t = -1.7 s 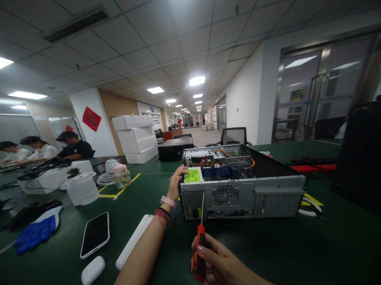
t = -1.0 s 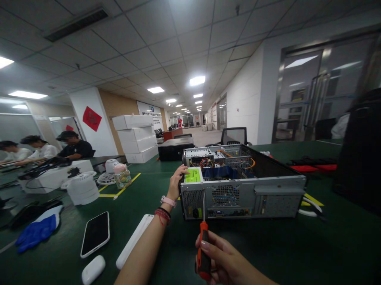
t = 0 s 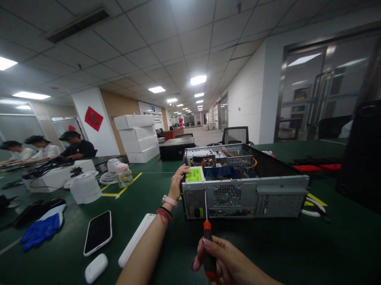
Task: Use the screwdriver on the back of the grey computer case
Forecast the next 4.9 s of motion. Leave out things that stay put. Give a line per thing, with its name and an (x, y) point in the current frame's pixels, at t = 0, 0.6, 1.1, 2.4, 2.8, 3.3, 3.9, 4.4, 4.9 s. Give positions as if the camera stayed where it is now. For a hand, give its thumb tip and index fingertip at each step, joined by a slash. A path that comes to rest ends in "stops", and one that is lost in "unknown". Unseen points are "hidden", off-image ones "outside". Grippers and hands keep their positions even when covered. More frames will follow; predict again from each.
right hand: (202, 235)/(200, 250) (206, 258)/(192, 244) (199, 258)/(195, 247) (204, 257)/(191, 251) (200, 255)/(194, 251) (201, 252)/(199, 259) (203, 253)/(192, 252) (200, 253)/(194, 252) (200, 252)/(197, 249)

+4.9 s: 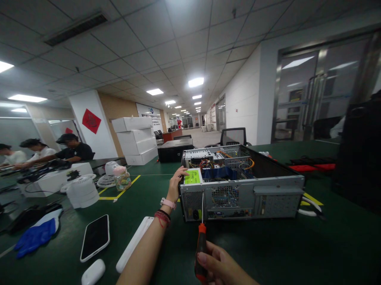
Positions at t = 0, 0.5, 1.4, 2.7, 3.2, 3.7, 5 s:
smartphone in white case: (95, 237) (95, 237) (95, 237) hidden hidden (94, 239) (85, 241)
right hand: (198, 255)/(195, 252) (196, 262)/(195, 252) (198, 270)/(190, 258) (198, 272)/(190, 255) (199, 272)/(190, 256) (199, 271)/(189, 256) (205, 258)/(203, 254)

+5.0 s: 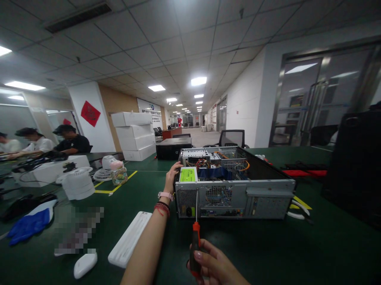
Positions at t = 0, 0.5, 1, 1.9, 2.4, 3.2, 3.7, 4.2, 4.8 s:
right hand: (195, 252)/(193, 249) (199, 249)/(192, 244) (196, 258)/(195, 247) (196, 255)/(197, 255) (198, 253)/(192, 249) (197, 252)/(198, 251) (200, 250)/(194, 251) (198, 251)/(195, 251) (196, 255)/(199, 254)

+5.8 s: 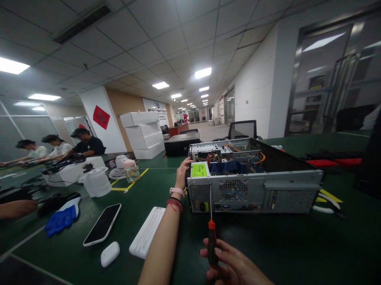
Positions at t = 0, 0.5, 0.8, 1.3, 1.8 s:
orange and black screwdriver: (212, 232) (206, 243) (203, 249) stops

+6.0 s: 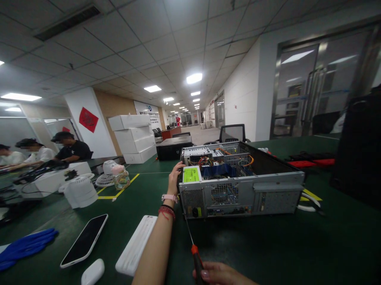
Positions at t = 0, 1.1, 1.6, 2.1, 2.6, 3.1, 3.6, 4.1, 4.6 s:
right hand: (202, 275)/(194, 276) (201, 275)/(198, 271) (202, 276)/(198, 269) (207, 269)/(194, 267) (201, 270)/(194, 266) (201, 274)/(196, 268) (218, 282)/(194, 266) outside/(193, 271) outside/(197, 277)

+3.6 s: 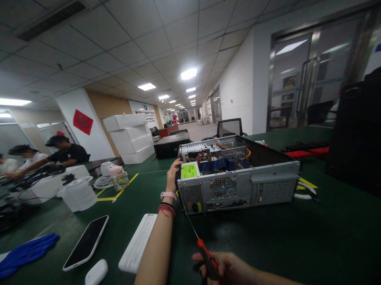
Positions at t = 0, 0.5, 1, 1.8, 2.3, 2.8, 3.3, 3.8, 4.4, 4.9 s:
right hand: (220, 272)/(197, 259) (214, 284)/(196, 264) (206, 279)/(200, 269) (203, 268)/(203, 267) (204, 267)/(195, 267) (202, 268)/(203, 263) (203, 265)/(198, 262) (204, 262)/(196, 261) (204, 269)/(196, 263) (204, 265)/(199, 263)

